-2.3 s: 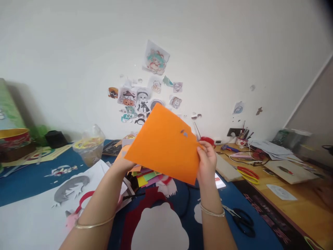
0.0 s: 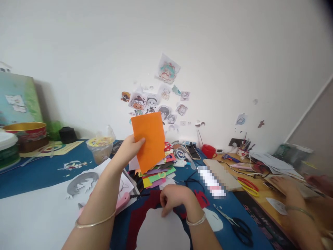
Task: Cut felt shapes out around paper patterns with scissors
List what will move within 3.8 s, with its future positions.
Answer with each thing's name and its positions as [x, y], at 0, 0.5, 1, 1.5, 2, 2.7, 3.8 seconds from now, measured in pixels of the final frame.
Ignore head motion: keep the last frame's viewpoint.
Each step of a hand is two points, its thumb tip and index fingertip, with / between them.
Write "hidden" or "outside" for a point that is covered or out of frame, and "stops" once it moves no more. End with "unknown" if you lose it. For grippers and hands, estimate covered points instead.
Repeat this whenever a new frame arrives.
orange felt sheet: [149, 141] [159, 155] [168, 163] [167, 162] [167, 170] [165, 158] [118, 141]
white scalloped paper pattern: [163, 232] [168, 168] [171, 153] [171, 153] [169, 159] [166, 152] [115, 139]
left hand: [148, 138]/[149, 139] [156, 146]/[157, 147] [162, 142]/[167, 148] [165, 146]/[165, 147] [164, 157]/[166, 154] unknown
right hand: [163, 216]/[166, 211] [179, 160]/[180, 162] [183, 155]/[185, 160] [181, 155]/[184, 149] [178, 159]/[178, 151] [178, 160]/[176, 154] [148, 184]/[144, 177]

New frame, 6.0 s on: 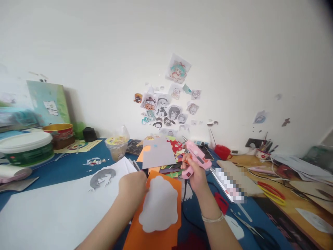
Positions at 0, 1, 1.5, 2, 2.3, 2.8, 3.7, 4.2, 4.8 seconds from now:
white scalloped paper pattern: [159, 204] [159, 204] [161, 194] [167, 178] [157, 157] [156, 158] [150, 156] [152, 172] [152, 176]
pink hot glue gun: [197, 156] [204, 154] [198, 155] [193, 157] [175, 167] [174, 167] [164, 180] [173, 166] [172, 165]
left hand: [152, 193]/[149, 190] [187, 239]/[192, 222] [168, 237]/[171, 194] [164, 174]/[164, 182] [148, 149]/[150, 154] [148, 150]/[152, 151] [141, 150]/[146, 152] [148, 154]/[152, 157] [150, 156]/[151, 161]

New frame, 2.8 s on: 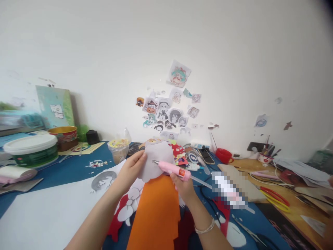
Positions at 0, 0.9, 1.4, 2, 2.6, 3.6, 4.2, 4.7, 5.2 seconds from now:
white scalloped paper pattern: [156, 160] [151, 159] [152, 175] [151, 179] [154, 179] [153, 179] [152, 184] [154, 180] [153, 183]
pink hot glue gun: [174, 170] [164, 182] [174, 169] [173, 168] [182, 161] [171, 172] [164, 174] [164, 163] [188, 153]
left hand: [149, 152]/[153, 154] [143, 152]/[147, 154] [149, 157]/[153, 159] [151, 159]/[152, 164] [151, 158]/[150, 167] [152, 162]/[149, 169] [149, 171]/[147, 177] [149, 169]/[147, 175] [147, 165]/[148, 172]
right hand: [170, 172]/[174, 179] [167, 177]/[171, 187] [172, 170]/[168, 181] [179, 167]/[168, 181] [178, 164]/[175, 167] [169, 184]/[177, 155] [175, 189]/[164, 166] [177, 177]/[167, 160] [180, 170]/[187, 156]

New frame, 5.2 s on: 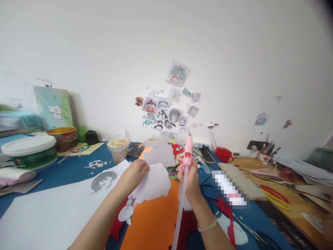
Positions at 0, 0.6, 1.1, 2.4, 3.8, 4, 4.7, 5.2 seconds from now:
pink hot glue gun: [188, 153] [196, 152] [188, 153] [181, 155] [176, 156] [177, 156] [175, 157] [178, 156]
left hand: [147, 165]/[148, 172] [130, 165]/[129, 169] [133, 166]/[131, 165] [133, 159]/[130, 164] [131, 160]/[130, 164] [131, 160]/[130, 164] [125, 157]/[126, 163] [125, 161]/[125, 162]
right hand: [181, 170]/[188, 155] [182, 164]/[188, 156] [179, 165]/[181, 166] [174, 166]/[173, 160] [171, 169]/[171, 164] [172, 169]/[170, 167] [170, 170]/[169, 167] [174, 166]/[173, 162]

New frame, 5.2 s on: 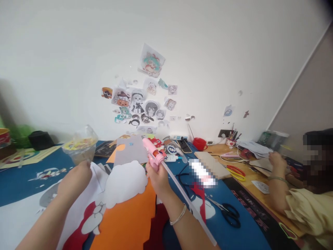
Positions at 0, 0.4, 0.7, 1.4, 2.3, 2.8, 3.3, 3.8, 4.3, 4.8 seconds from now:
white scalloped paper pattern: [125, 183] [125, 183] [125, 183] [124, 164] [117, 169] [118, 167] [118, 159] stops
pink hot glue gun: [153, 152] [163, 151] [171, 151] [163, 153] [158, 159] [156, 159] [148, 166] stops
left hand: [90, 166]/[91, 167] [98, 164]/[92, 175] [110, 165]/[105, 172] [114, 159]/[113, 163] [112, 159]/[113, 156] [110, 158]/[113, 155] [106, 154]/[109, 151] [107, 156]/[109, 153] stops

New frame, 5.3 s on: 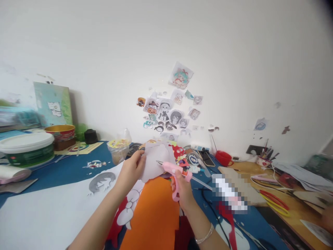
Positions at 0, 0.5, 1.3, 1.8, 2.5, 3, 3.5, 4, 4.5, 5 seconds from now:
white scalloped paper pattern: [155, 161] [156, 163] [165, 181] [162, 172] [159, 161] [159, 159] [161, 160] [155, 158] stops
left hand: [145, 156]/[146, 154] [145, 156]/[145, 156] [165, 180]/[168, 168] unknown
right hand: [174, 169]/[173, 181] [170, 174]/[167, 180] [180, 168]/[171, 173] [177, 169]/[173, 180] [178, 169]/[173, 180] [173, 170]/[174, 184] unknown

